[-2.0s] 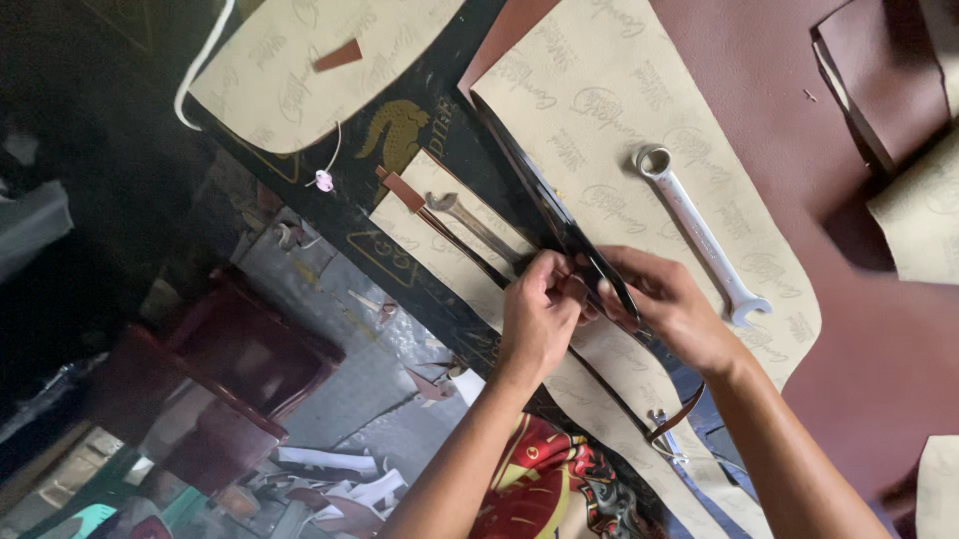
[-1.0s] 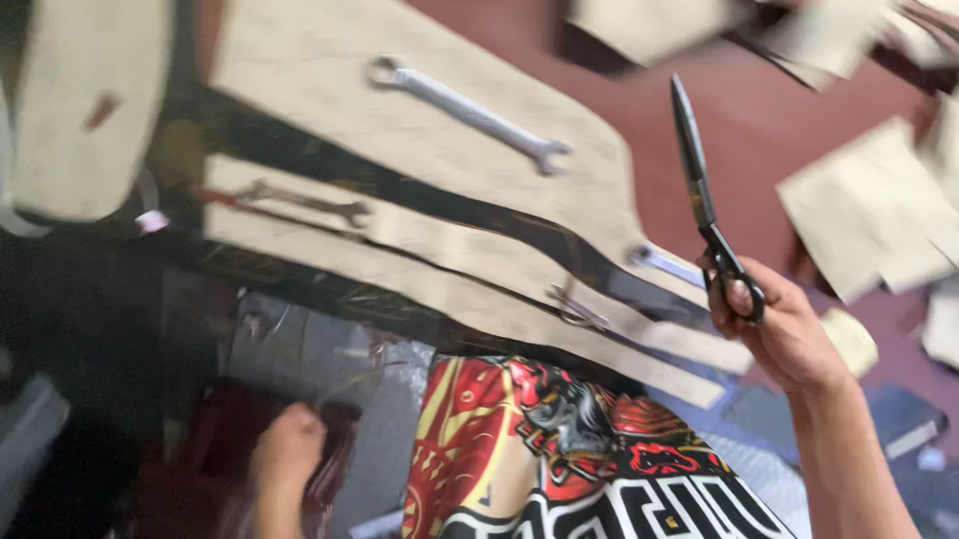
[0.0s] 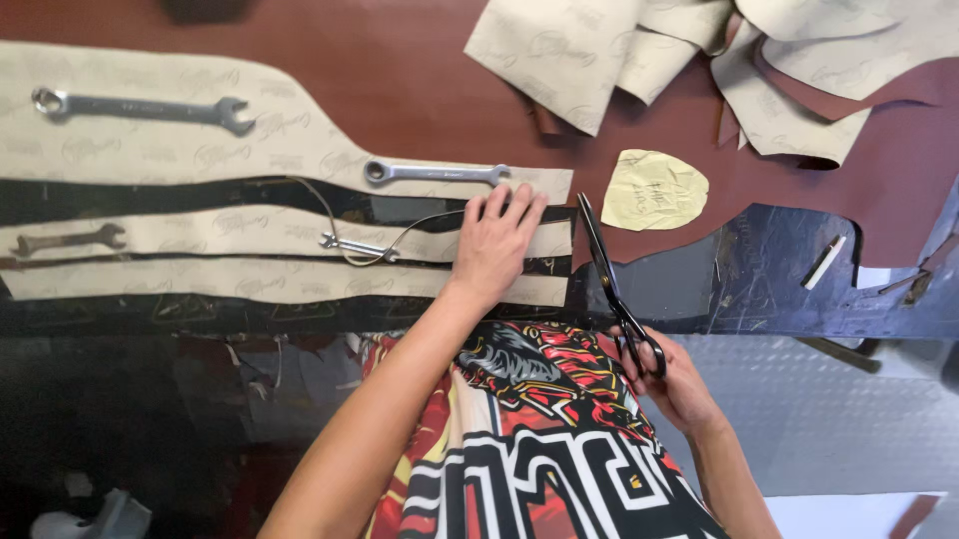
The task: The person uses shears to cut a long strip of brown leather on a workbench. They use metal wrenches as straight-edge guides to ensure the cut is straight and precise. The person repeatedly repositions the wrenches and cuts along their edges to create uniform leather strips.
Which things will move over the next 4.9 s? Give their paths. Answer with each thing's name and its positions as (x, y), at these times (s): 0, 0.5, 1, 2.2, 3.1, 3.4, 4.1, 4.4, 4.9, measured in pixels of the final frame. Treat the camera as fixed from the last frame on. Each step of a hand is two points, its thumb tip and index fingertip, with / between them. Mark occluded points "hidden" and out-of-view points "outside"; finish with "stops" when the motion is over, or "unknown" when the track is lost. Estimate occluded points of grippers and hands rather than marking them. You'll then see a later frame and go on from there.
black-handled shears: (613, 292) (649, 236) (674, 185) (630, 181) (596, 179) (582, 176) (560, 179) (559, 176) (547, 171)
left hand: (517, 233)/(540, 194) (523, 235)/(541, 193) (523, 233)/(538, 190) (481, 206)/(477, 164) (461, 198)/(385, 181) (461, 195)/(379, 178) (462, 199)/(354, 176) (458, 199)/(357, 163) (451, 200)/(352, 166)
right hand: (647, 348)/(614, 336) (695, 268)/(668, 269) (736, 201)/(706, 191) (701, 192)/(663, 181) (661, 190)/(630, 181) (637, 190)/(608, 181) (613, 192)/(593, 185) (619, 195)/(599, 186) (600, 185)/(584, 176)

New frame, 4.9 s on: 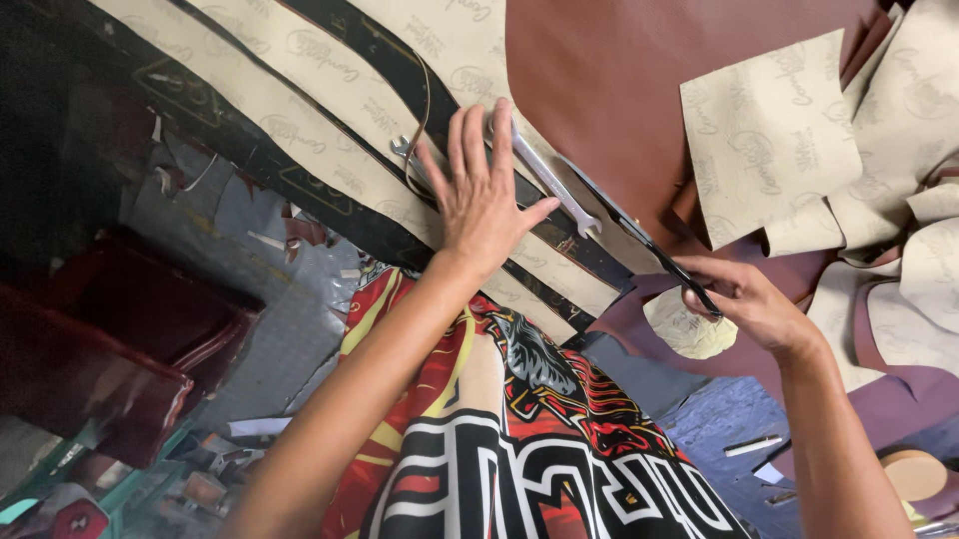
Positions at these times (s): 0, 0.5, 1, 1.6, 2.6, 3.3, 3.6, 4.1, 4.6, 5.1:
black-handled shears: (644, 240) (630, 233) (610, 215) (571, 203) (513, 183) (500, 134) (503, 126) (529, 98) (565, 86) (571, 55)
left hand: (555, 207)/(498, 105) (501, 152)/(452, 76) (497, 151)/(454, 75) (495, 153)/(456, 25) (491, 154)/(458, 20) (487, 151)/(457, 16) (491, 144)/(458, 13) (493, 140)/(457, 11) (500, 147)/(461, 28) (493, 139)/(458, 17)
right hand: (685, 293)/(669, 266) (667, 289)/(647, 266) (643, 273)/(629, 251) (599, 270)/(588, 246) (513, 248)/(504, 237) (491, 204)/(483, 191) (496, 198)/(488, 189) (538, 167)/(528, 158) (594, 155)/(583, 136) (618, 104)/(596, 80)

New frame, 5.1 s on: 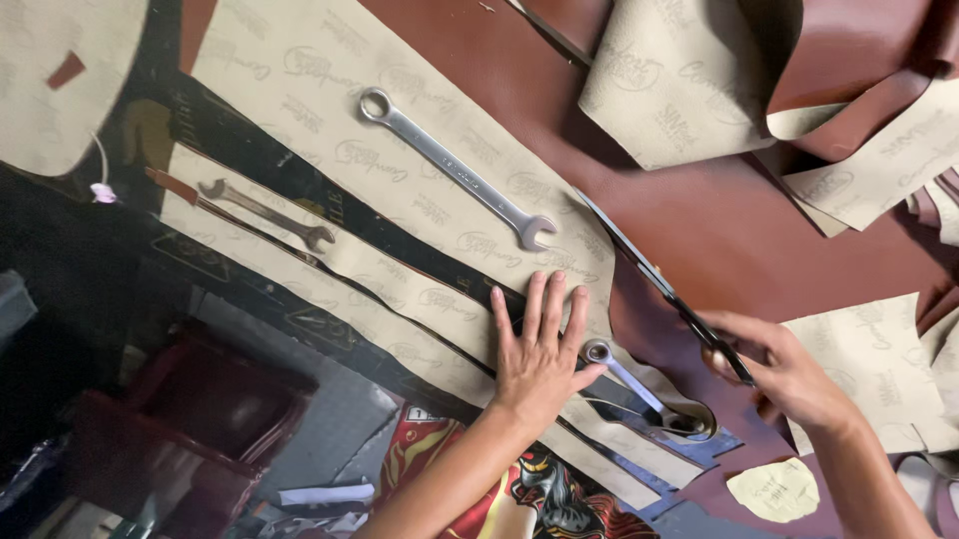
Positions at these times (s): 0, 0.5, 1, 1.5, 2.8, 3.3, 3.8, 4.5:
black-handled shears: (671, 295) (671, 278) (665, 273) (652, 254) (555, 164) (513, 131) (474, 104) (398, 38)
left hand: (605, 369)/(581, 287) (497, 200)/(479, 154) (416, 98)/(383, 42) (421, 101)/(384, 45) (418, 97)/(376, 43) (418, 104)/(375, 49) (421, 103)/(376, 52) (424, 108)/(389, 60)
right hand: (724, 357)/(695, 316) (723, 347)/(686, 309) (715, 336)/(682, 299) (695, 309)/(671, 278) (589, 219)/(574, 192) (546, 193)/(539, 172) (508, 162)/(503, 149) (435, 102)/(437, 83)

